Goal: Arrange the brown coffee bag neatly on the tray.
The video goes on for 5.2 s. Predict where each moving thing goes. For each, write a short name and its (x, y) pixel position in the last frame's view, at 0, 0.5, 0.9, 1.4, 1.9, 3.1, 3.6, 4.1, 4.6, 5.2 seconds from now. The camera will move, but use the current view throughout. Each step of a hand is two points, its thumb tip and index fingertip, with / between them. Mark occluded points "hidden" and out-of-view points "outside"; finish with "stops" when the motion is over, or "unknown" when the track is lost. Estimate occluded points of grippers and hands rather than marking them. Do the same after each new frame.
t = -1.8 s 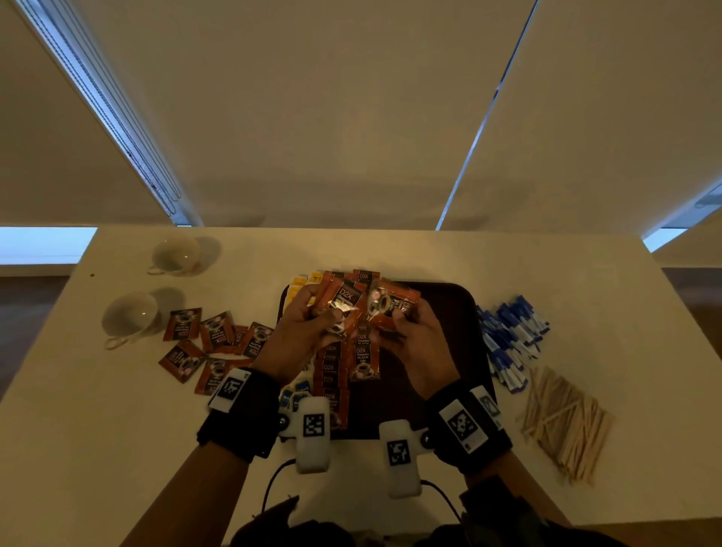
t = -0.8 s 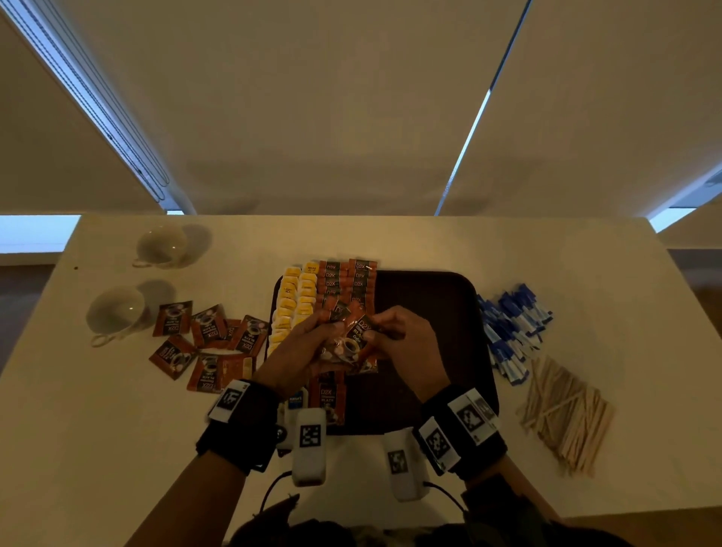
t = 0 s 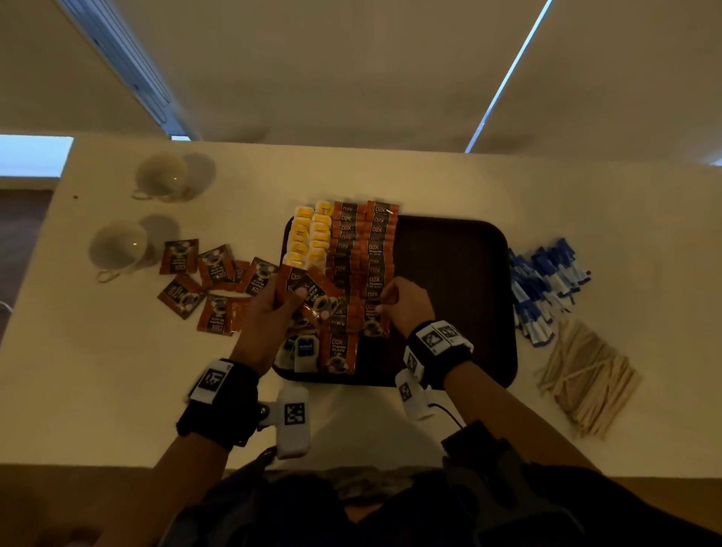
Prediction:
brown coffee bag: (320, 299) (338, 292) (358, 297) (371, 311) (377, 326) (373, 314) (372, 310) hidden hidden hidden
brown coffee bag: (296, 286) (314, 277) (338, 273) (334, 285) (319, 297) (320, 302) (318, 301) (359, 312) (376, 327) (374, 318)
left hand: (302, 289)/(307, 274) (323, 277)/(328, 268) (356, 284)/(353, 266) (341, 286)/(348, 279) (322, 300)/(325, 285) (324, 305)/(326, 287) (323, 305)/(323, 286) (345, 300)/(344, 289) (322, 302)/(326, 296) (327, 304)/(326, 301)
right hand: (379, 309)/(382, 299) (379, 302)/(387, 290) (372, 284)/(370, 276) (384, 307)/(387, 302) (383, 320)/(392, 318) (372, 320)/(395, 303) (371, 315)/(395, 299) (371, 315)/(372, 309) (384, 326)/(392, 320) (381, 317)/(392, 310)

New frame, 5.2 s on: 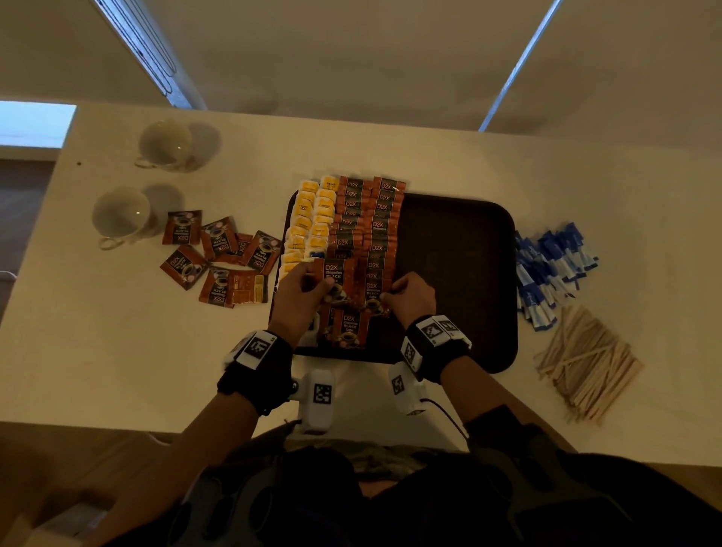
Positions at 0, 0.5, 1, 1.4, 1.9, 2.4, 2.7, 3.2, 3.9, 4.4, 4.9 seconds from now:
brown coffee bag: (335, 281) (371, 298) (383, 316) (374, 314) stops
brown coffee bag: (219, 237) (219, 237) (219, 237) (219, 237) (219, 237) (219, 237) (219, 237) (217, 242) (253, 243) (362, 246) (402, 252)
brown coffee bag: (184, 266) (184, 266) (184, 266) (184, 266) (184, 266) (184, 266) (183, 263) (197, 294) (208, 271) (322, 265) (392, 256)
brown coffee bag: (217, 286) (217, 286) (217, 286) (217, 286) (217, 286) (207, 296) (198, 295) (182, 292) (188, 271) hidden hidden
brown coffee bag: (248, 286) (248, 286) (248, 286) (248, 286) (248, 286) (248, 286) (213, 278) (205, 296) (218, 281) (333, 270) (398, 250)
left hand: (329, 277)/(329, 274) (355, 295)/(352, 289) (355, 341)/(359, 333) (345, 327)/(350, 323) (223, 276)/(196, 270) (235, 288)/(211, 290) (203, 276)/(186, 262) (195, 301)/(177, 303) (201, 278)/(199, 272) (325, 262)/(311, 261) (405, 215)/(408, 231)
right hand: (383, 294)/(394, 287) (388, 294)/(388, 293) (395, 312)/(397, 311) (382, 311)/(393, 308) (374, 310)/(395, 297) (368, 295)/(383, 283) (289, 276)/(294, 272) (206, 234)/(208, 208) (252, 245)/(260, 227) (365, 257)/(358, 235) (398, 295)/(409, 227)

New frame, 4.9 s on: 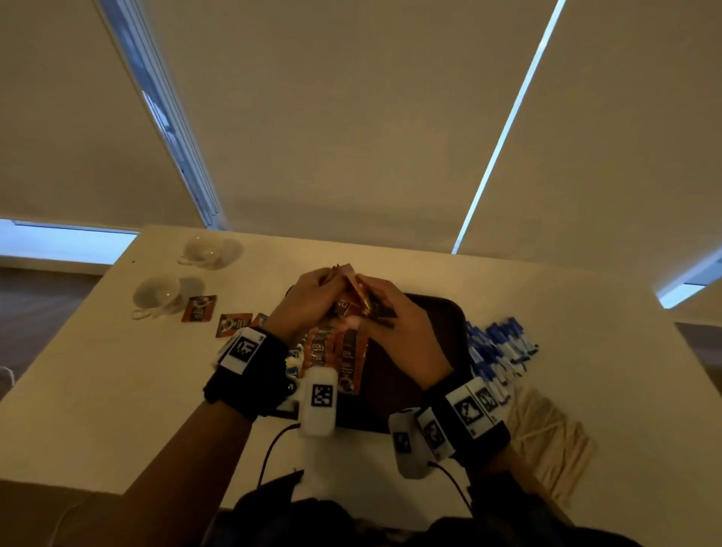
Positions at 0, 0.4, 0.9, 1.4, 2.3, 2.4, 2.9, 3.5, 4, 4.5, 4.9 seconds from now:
brown coffee bag: (355, 295) (368, 272) (436, 225) (416, 230) (425, 227) (426, 226) (413, 230) (399, 233) (369, 267) (358, 311) (362, 372)
brown coffee bag: (349, 298) (356, 276) (351, 248) (357, 256) (336, 225) (339, 234) (365, 240) (376, 250) (358, 265) (315, 307) (307, 317)
brown coffee bag: hidden hidden (378, 241) (385, 241) (393, 244) (392, 244) (394, 243) hidden hidden hidden hidden
brown coffee bag: (354, 298) (362, 274) (404, 223) hidden hidden hidden hidden hidden hidden hidden hidden
left hand: (354, 267)/(359, 283) (356, 235)/(363, 267) (352, 231)/(350, 247) (358, 255)/(367, 246) (334, 210)/(337, 215) (340, 214)/(341, 214) (372, 244)/(373, 227) (383, 265)/(399, 244) (375, 268)/(386, 263) (330, 310)/(341, 301) (318, 317)/(327, 307)
right hand: (348, 316)/(358, 276) (364, 277)/(364, 268) (428, 224)/(417, 223) (419, 242)/(405, 241) (412, 244)/(417, 227) (414, 243)/(417, 226) (407, 240)/(406, 219) (401, 249)/(393, 228) (384, 267)/(383, 249) (367, 306)/(370, 294) (367, 374)/(372, 369)

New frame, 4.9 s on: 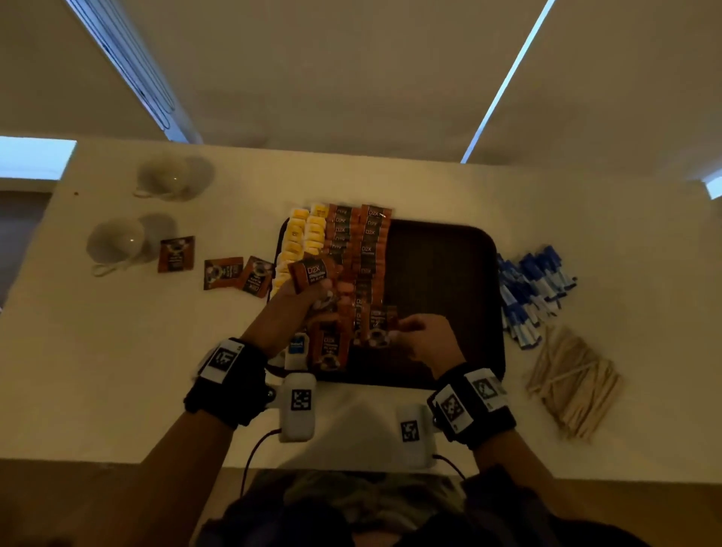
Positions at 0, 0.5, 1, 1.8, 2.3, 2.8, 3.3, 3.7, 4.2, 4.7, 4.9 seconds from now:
brown coffee bag: (381, 326) (368, 341) (366, 332) hidden hidden hidden hidden hidden hidden hidden hidden
brown coffee bag: (316, 279) (283, 288) (297, 293) (348, 318) (369, 344) (365, 338) (364, 351) hidden hidden hidden hidden
brown coffee bag: hidden hidden hidden (324, 309) (313, 308) (318, 311) (360, 326) (368, 348) hidden hidden hidden
brown coffee bag: hidden hidden hidden hidden hidden hidden (321, 308) (329, 317) (352, 343) (372, 352) (370, 354)
left hand: (330, 279)/(340, 264) (297, 296)/(306, 279) (302, 299)/(314, 297) (344, 318)/(346, 299) (308, 301)/(323, 295) (319, 312)/(324, 309) (322, 299)/(332, 302) (323, 318)/(319, 311) (347, 339)/(343, 328) (264, 285)/(260, 286) (219, 273)/(208, 273)
right hand: (390, 333)/(395, 326) (374, 349)/(382, 346) (372, 338)/(380, 334) (367, 309)/(363, 306) (386, 332)/(386, 331) (381, 326)/(388, 321) (374, 327)/(374, 320) (379, 346)/(385, 340) (367, 338)/(368, 338) (385, 350)/(388, 348) (382, 349)/(395, 338)

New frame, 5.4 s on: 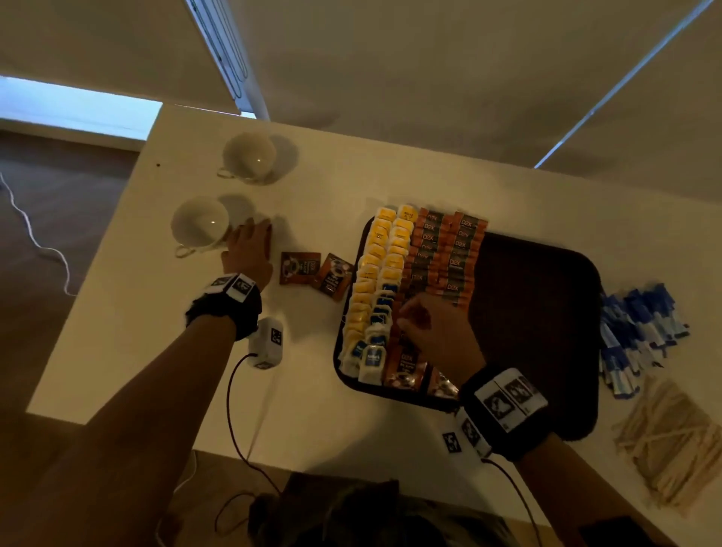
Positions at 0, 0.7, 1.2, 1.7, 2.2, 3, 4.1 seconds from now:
brown coffee bag: (261, 268) (252, 286) (277, 275) (292, 277) (367, 324) (427, 379) hidden
brown coffee bag: (300, 268) (300, 268) (300, 265) (305, 274) (368, 313) (407, 352) (455, 371)
brown coffee bag: (333, 276) (327, 285) (323, 291) (346, 278) (394, 319) (480, 375) hidden
left hand: (259, 261)/(262, 221) (268, 281)/(247, 263) (285, 267)/(288, 244) (295, 274)/(290, 264) (375, 324)/(379, 310) (407, 364)/(406, 351) (455, 369)/(457, 345)
right hand: (399, 318)/(401, 313) (314, 266)/(316, 250) (313, 272)/(318, 258) (347, 277)/(355, 271) (403, 327)/(409, 317) (490, 377)/(494, 366) (466, 381)/(472, 365)

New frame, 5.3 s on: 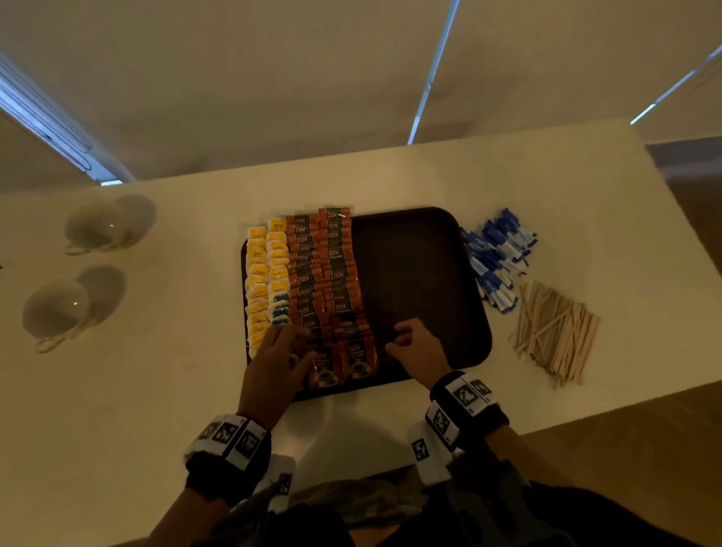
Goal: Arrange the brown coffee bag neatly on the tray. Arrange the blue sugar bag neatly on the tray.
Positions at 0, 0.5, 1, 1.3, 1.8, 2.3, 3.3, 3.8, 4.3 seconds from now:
bunch of blue sugar sticks: (513, 231) (505, 225) (500, 237) (547, 211) (443, 308) (425, 330) (431, 301) (434, 311) (428, 298)
blue and white sugar stick: hidden hidden hidden hidden (429, 306) (380, 341) (390, 343) (384, 317) (388, 303)
blue and white sugar stick: hidden hidden hidden hidden hidden hidden (390, 312) (381, 300) (388, 292)
left hand: (314, 352)/(308, 335) (316, 411)/(326, 400) (356, 409)/(366, 396) (358, 363)/(380, 343) (428, 290)/(424, 288) (367, 319)/(367, 317) (381, 320)/(377, 292) (367, 297)/(365, 294) (364, 290)/(366, 291)
right hand: (387, 342)/(396, 326) (496, 236)/(527, 211) (503, 242)/(520, 229) (544, 210)/(543, 213) (433, 313)/(423, 310) (413, 338)/(405, 336) (404, 306)/(403, 301) (410, 310)/(416, 316) (405, 295)/(410, 299)

